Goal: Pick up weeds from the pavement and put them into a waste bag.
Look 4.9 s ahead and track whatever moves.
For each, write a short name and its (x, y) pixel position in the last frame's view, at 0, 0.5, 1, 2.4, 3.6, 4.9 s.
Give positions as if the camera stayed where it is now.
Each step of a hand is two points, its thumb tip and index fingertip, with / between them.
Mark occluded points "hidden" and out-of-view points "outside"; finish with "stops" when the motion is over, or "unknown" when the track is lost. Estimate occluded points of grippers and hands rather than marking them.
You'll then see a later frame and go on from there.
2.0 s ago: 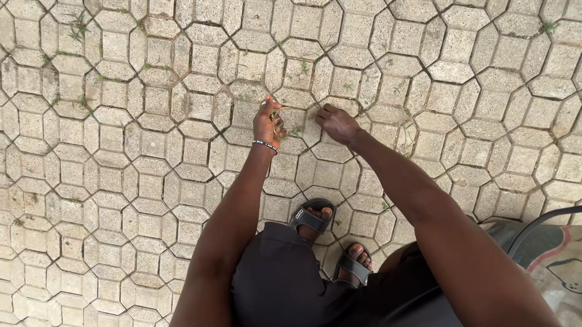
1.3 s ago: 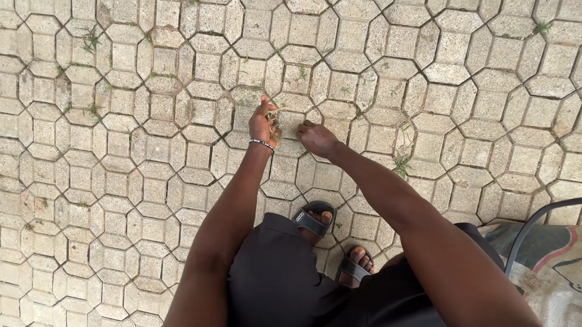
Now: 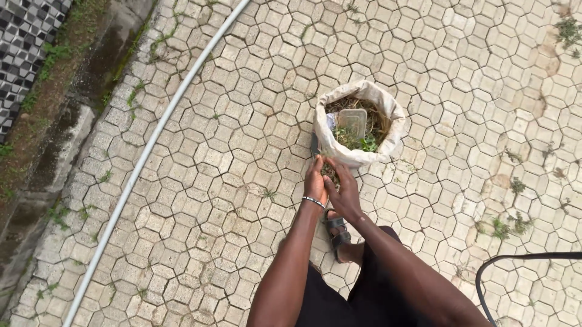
bunch of pulled weeds: (329, 174) (376, 130) (375, 119) hidden hidden hidden
left hand: (316, 156)/(324, 156) (369, 133)/(364, 128) (358, 123)/(354, 122) outside outside outside
right hand: (325, 177)/(325, 158) (383, 136)/(383, 130) (391, 136)/(389, 132) outside outside outside

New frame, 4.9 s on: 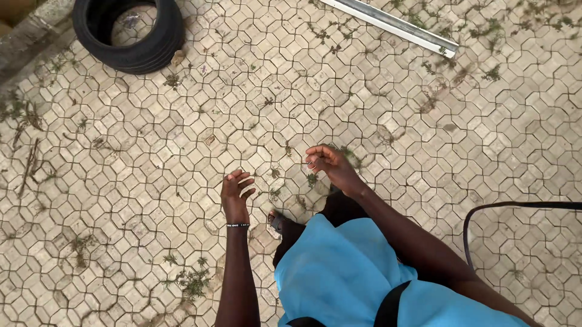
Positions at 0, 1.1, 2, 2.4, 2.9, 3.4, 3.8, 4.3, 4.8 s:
left hand: (230, 178)/(241, 174) (328, 140)/(334, 142) (218, 150)/(227, 148) (141, 190)/(149, 182) (173, 218)/(174, 209) (174, 214)/(175, 205) (171, 222)/(172, 212) (173, 226)/(172, 217) (166, 235)/(162, 225)
right hand: (314, 162)/(308, 157) (442, 128)/(436, 124) (280, 105)/(273, 105) (161, 133)/(155, 136) (135, 188)/(132, 197) (149, 176)/(148, 186) (149, 180)/(147, 191) (149, 188)/(147, 198) (141, 194)/(137, 206)

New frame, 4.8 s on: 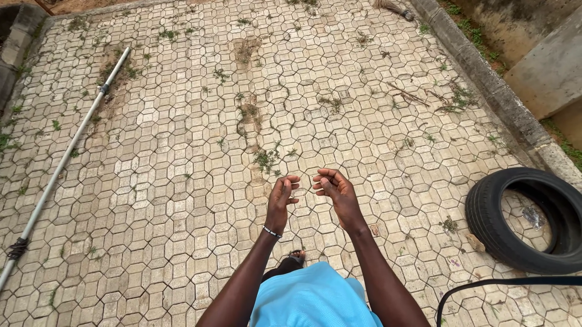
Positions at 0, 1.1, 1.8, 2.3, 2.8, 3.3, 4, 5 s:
left hand: (287, 181)/(297, 180) (255, 124)/(270, 109) outside unknown
right hand: (323, 180)/(318, 173) (318, 110)/(320, 82) outside unknown

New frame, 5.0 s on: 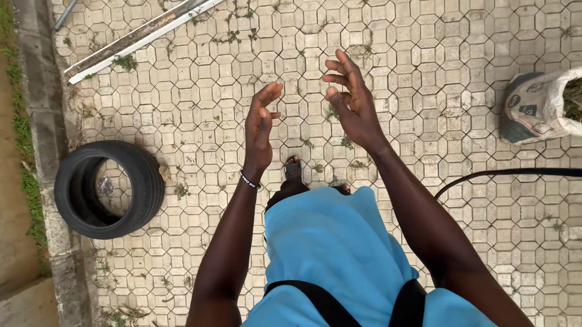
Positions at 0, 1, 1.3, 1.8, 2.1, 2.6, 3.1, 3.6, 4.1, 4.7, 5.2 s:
left hand: (265, 108)/(275, 83) outside (399, 16)/outside outside outside unknown
right hand: (329, 89)/(341, 50) outside (495, 59)/(559, 17) (570, 261)/outside outside unknown

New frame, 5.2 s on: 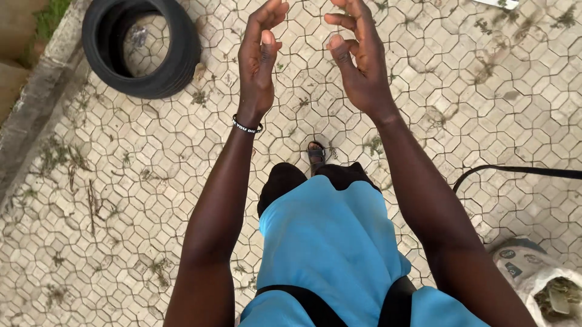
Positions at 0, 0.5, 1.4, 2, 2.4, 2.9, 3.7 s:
left hand: (266, 43)/(273, 11) (465, 120)/(490, 106) outside outside outside outside outside
right hand: (329, 46)/(342, 4) (486, 168)/(537, 163) outside outside (72, 298)/(23, 294) (27, 63)/outside outside

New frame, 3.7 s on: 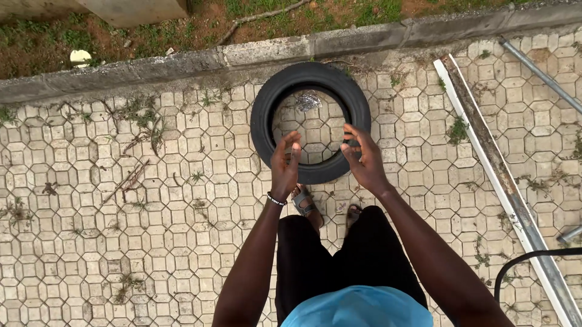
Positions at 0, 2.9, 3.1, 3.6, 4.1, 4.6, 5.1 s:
crumpled clear printed plastic wrapper: (307, 101) (327, 91) (322, 96) (260, 132) (176, 177) (91, 186) (68, 180)
left hand: (298, 145)/(296, 132) (303, 100)/(308, 91) (306, 95)/(309, 91) (230, 155)/(234, 148) (132, 211)/(139, 202) (24, 215)/(41, 208) (26, 180)/(37, 179)
right hand: (343, 145)/(346, 124) (355, 119)/(364, 86) (349, 117)/(346, 85) (273, 154)/(261, 129) (159, 190)/(148, 169) (32, 198)/(21, 181) outside

